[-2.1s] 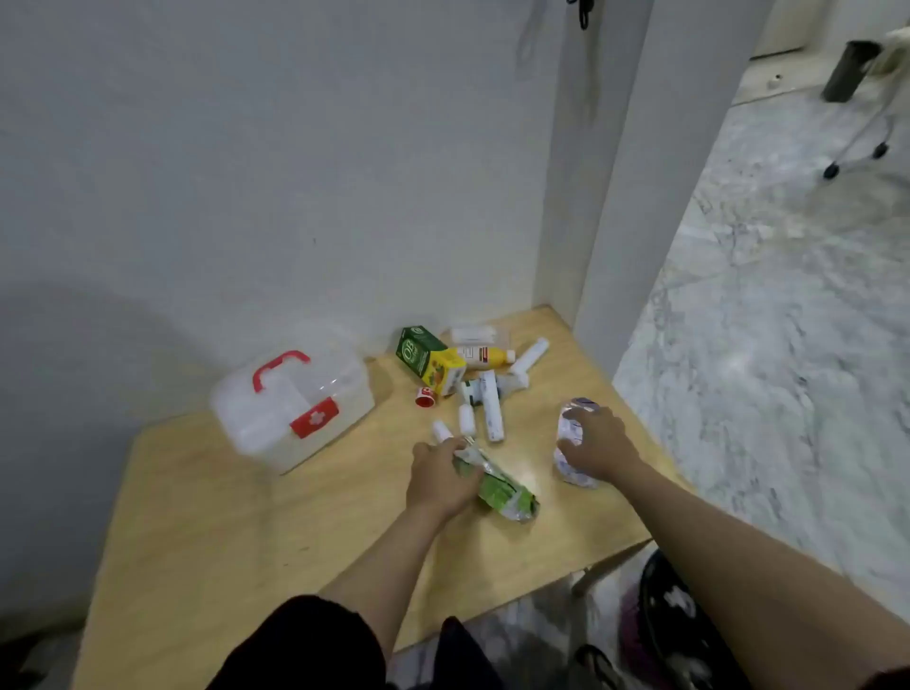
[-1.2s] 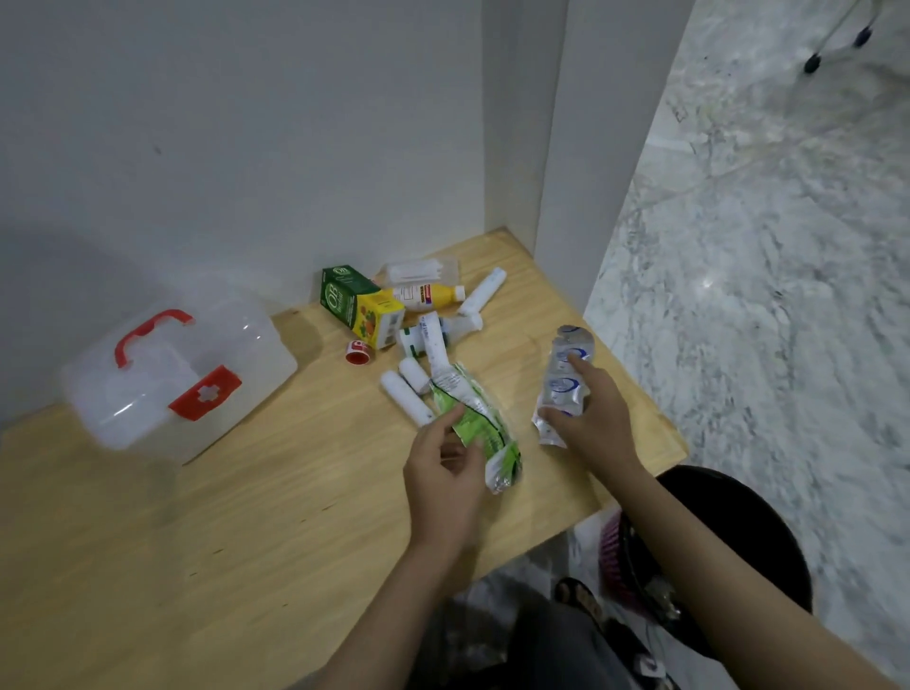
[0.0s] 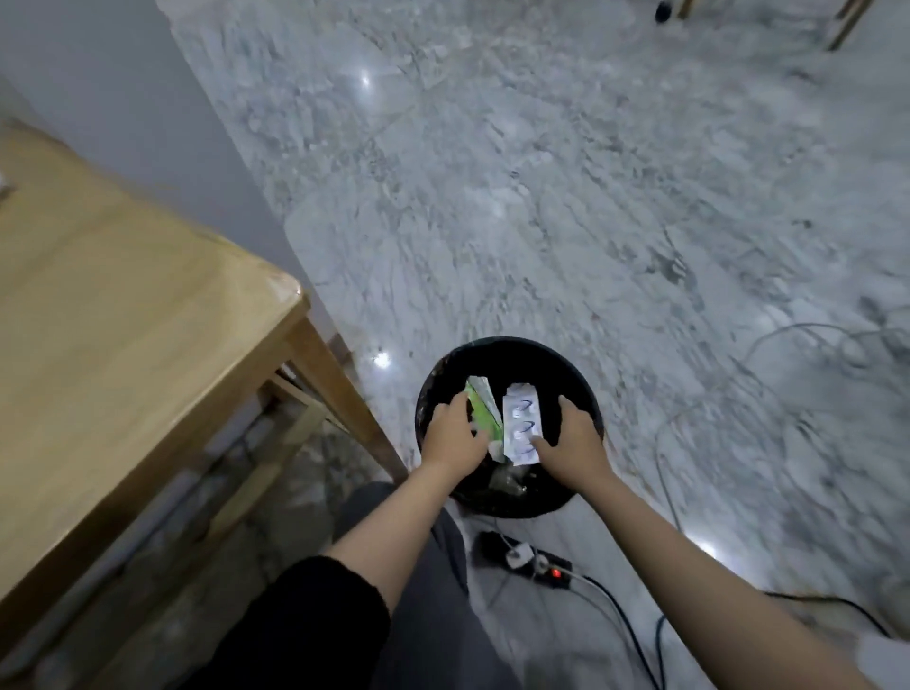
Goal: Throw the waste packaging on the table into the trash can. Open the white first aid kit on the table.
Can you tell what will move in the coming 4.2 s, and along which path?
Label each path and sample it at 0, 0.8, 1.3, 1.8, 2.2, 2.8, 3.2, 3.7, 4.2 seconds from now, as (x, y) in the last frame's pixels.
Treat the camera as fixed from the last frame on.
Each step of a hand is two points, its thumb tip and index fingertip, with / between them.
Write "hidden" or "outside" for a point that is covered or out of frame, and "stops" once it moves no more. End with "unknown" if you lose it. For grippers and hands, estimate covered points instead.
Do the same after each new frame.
green foil wrapper: (485, 413) (449, 539) hidden hidden hidden hidden hidden hidden hidden
silver blister strip: (522, 423) (493, 515) hidden hidden hidden hidden hidden hidden hidden
left hand: (485, 428)/(466, 393) (410, 367)/(364, 293) outside unknown
right hand: (528, 434)/(555, 403) (423, 361)/(449, 307) outside outside outside outside outside outside unknown

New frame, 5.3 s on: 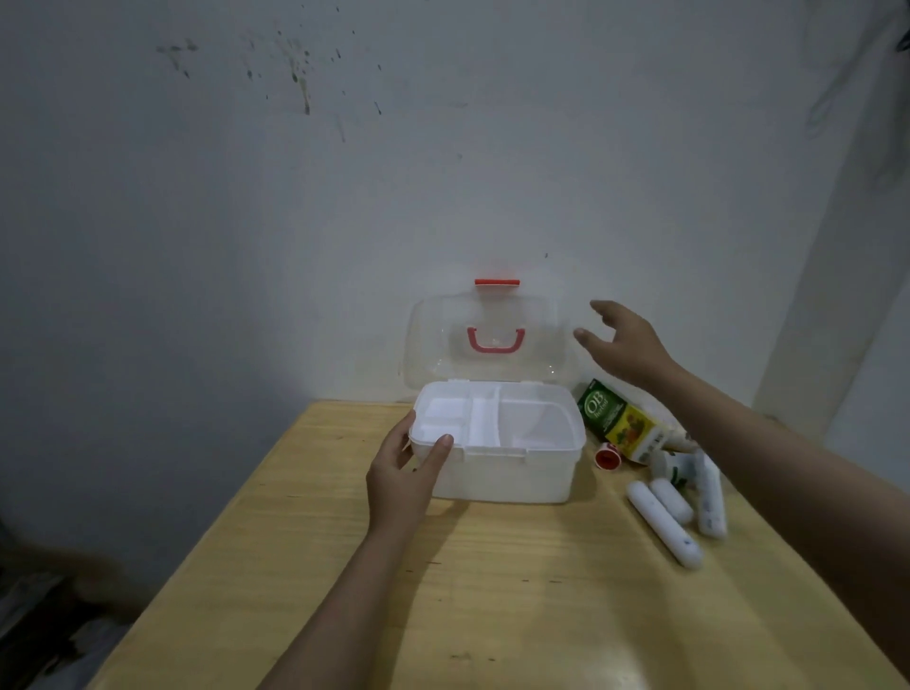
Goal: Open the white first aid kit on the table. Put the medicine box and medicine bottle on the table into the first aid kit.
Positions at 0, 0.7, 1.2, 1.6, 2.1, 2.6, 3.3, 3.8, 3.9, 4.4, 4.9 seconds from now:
green and yellow medicine box: (621, 421) (622, 423) (618, 424) (636, 357) (543, 417) (517, 423) (509, 430) stops
long white wrapped roll with blue print: (710, 495) (710, 495) (710, 495) (710, 495) (710, 495) (710, 495) (710, 495) (710, 495) (710, 495) (742, 508) (803, 445)
right hand: (575, 331)/(595, 301) (629, 455)/(638, 419) (634, 430)/(634, 416) (671, 344)/(675, 327) (561, 374)/(561, 370) (526, 397)/(534, 398) (510, 428)/(526, 430) (537, 385)/(541, 389) (576, 371)/(577, 373) (699, 485)/(709, 460) (759, 444)/(773, 426)

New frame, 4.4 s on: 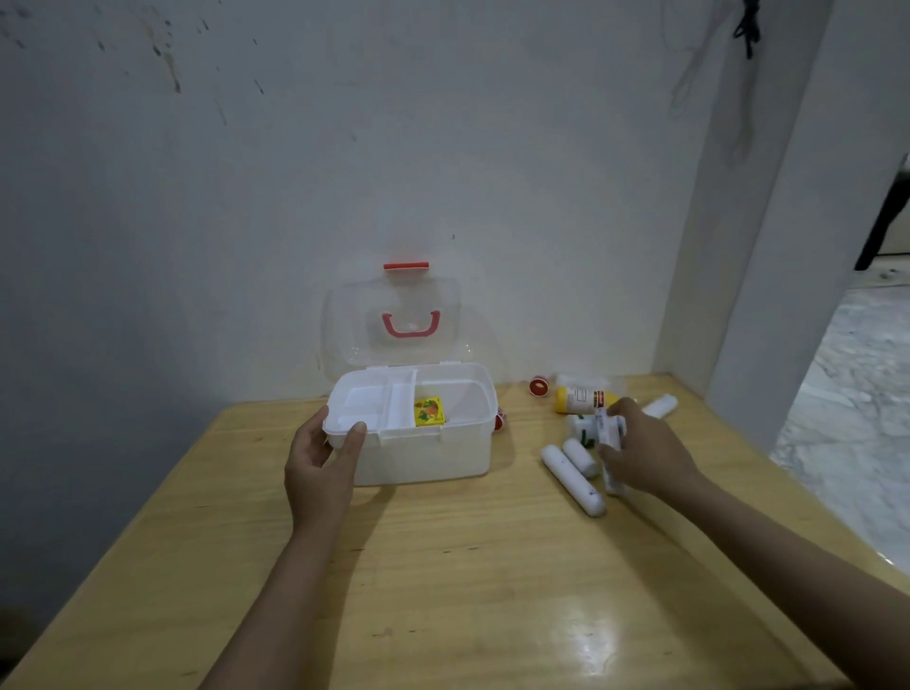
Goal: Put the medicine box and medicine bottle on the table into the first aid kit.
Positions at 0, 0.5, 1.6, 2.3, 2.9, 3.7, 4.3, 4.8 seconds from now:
long white wrapped roll with blue print: (611, 452) (656, 390) (653, 400) (640, 370) (461, 387) (459, 403) (459, 394) (461, 392)
long white wrapped roll: (658, 408) hidden (669, 396) (648, 361) (471, 394) (471, 405) (473, 397) (474, 395)
right hand: (602, 441)/(610, 417) (649, 397)/(660, 380) (653, 398)/(658, 428) (647, 388)/(648, 371) (476, 374)/(466, 369) (472, 391)/(458, 386) (472, 387)/(459, 368) (472, 386)/(462, 362)

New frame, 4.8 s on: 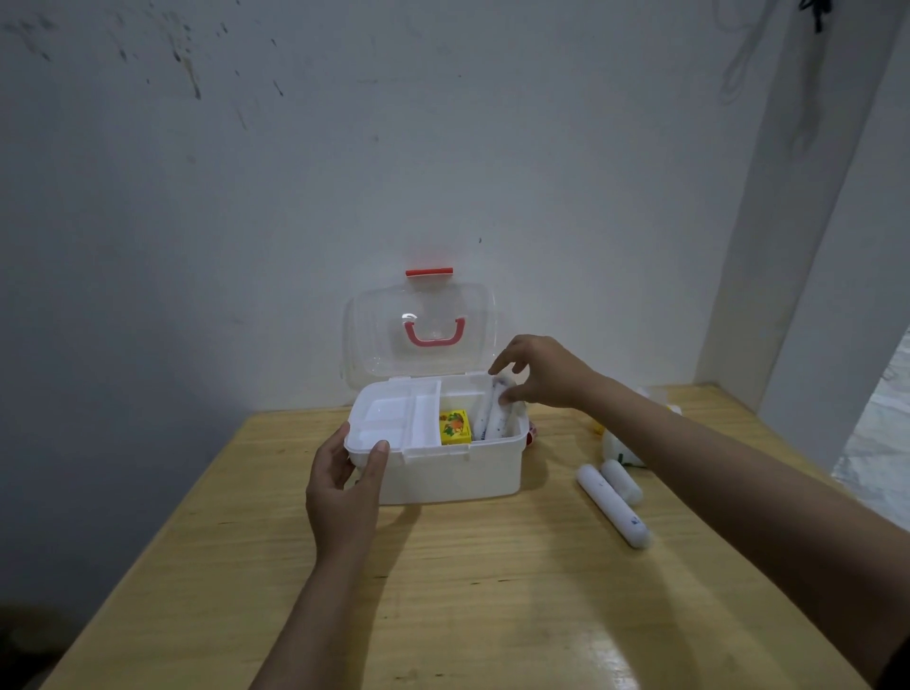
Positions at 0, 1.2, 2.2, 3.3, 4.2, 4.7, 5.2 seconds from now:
small clear plastic case: hidden (631, 384) (480, 408) (451, 403) (452, 421) stops
white bottle with green label: (620, 450) (620, 450) (620, 450) (620, 450) (620, 450) (664, 457) (654, 408)
left hand: (383, 444)/(349, 420) (379, 446)/(347, 424) (382, 443)/(348, 422) (380, 444)/(345, 422) (384, 443)/(351, 422) (391, 429)/(347, 400) (414, 437)/(356, 402)
right hand: (500, 400)/(490, 373) (649, 394)/(662, 376) (503, 403)/(489, 385) (461, 419)/(460, 405) (662, 447)/(652, 424) (688, 461)/(680, 438) (673, 385)/(668, 369)

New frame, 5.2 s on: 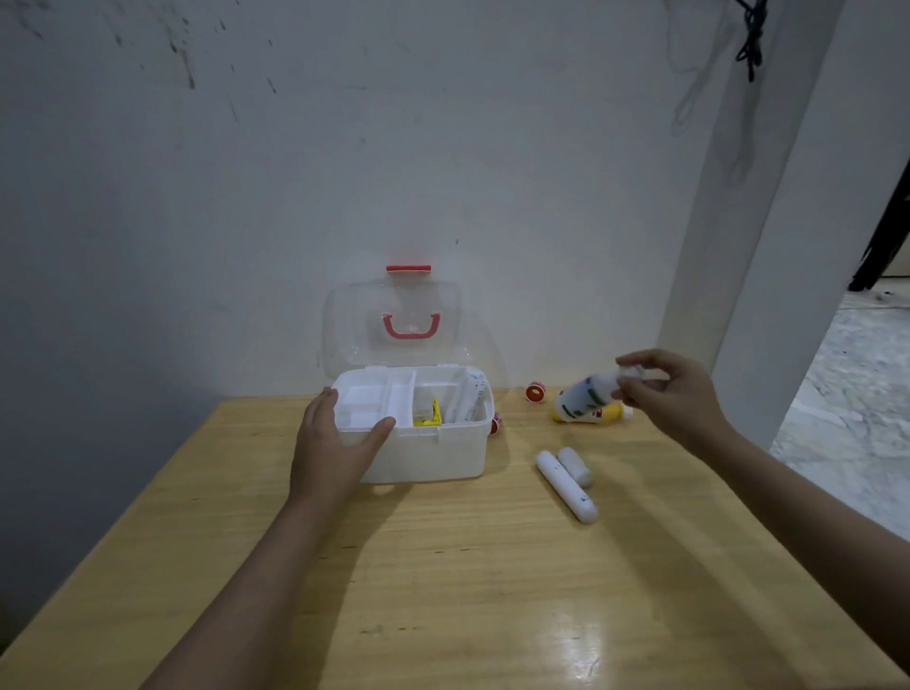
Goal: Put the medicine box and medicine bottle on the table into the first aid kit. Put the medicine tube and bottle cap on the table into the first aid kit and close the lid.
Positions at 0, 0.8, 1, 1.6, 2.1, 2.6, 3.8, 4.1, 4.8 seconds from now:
white bottle with green label: (599, 390) (431, 400) (427, 404) stops
yellow bottle with white cap: (594, 413) (594, 413) (594, 413) (594, 413) (586, 408) (554, 365) (463, 413) stops
long white wrapped roll: (566, 487) (566, 487) (566, 487) (566, 487) (566, 487) (566, 487) (566, 487) (563, 483) (430, 352)
right hand: (622, 379)/(618, 364) (432, 400)/(432, 381) (426, 404)/(425, 385) (619, 399)/(625, 384) (617, 421)/(621, 414) (592, 372)/(596, 356) (530, 424)/(531, 411) (565, 507)/(573, 495) (431, 360)/(435, 346)

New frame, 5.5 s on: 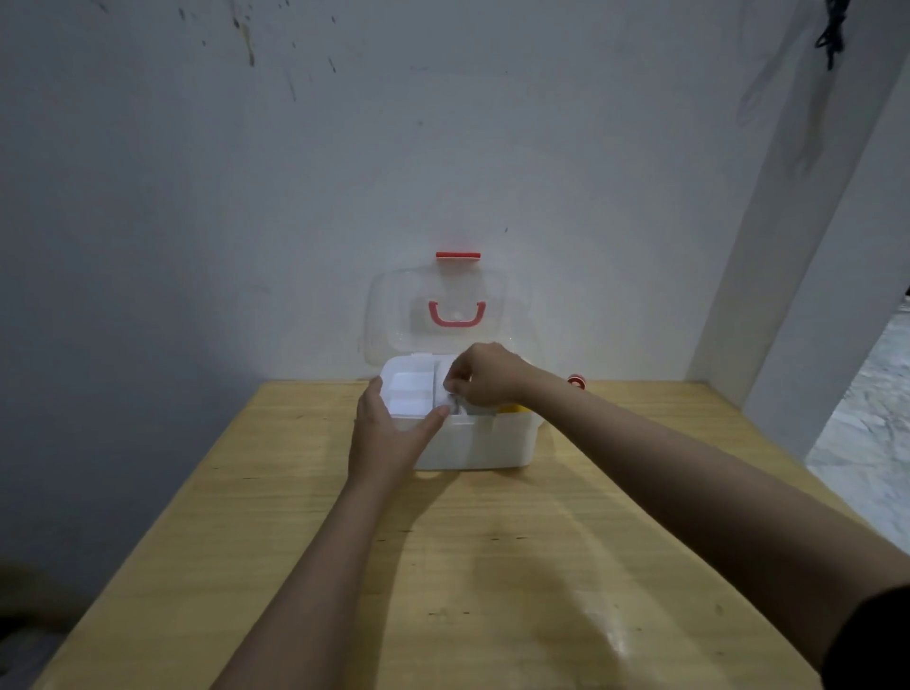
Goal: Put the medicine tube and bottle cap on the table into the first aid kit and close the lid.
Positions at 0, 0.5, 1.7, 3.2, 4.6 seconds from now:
short white wrapped roll: (625, 459) (625, 459) (424, 376) (407, 404) (407, 404)
left hand: (447, 406)/(379, 374) (443, 405)/(378, 374) (435, 406)/(386, 371) (431, 416)/(390, 381) (425, 415)/(387, 381)
right hand: (452, 383)/(452, 388) (620, 412)/(613, 404) (427, 374)/(429, 364) (570, 393)/(570, 380) (547, 425)/(557, 417)

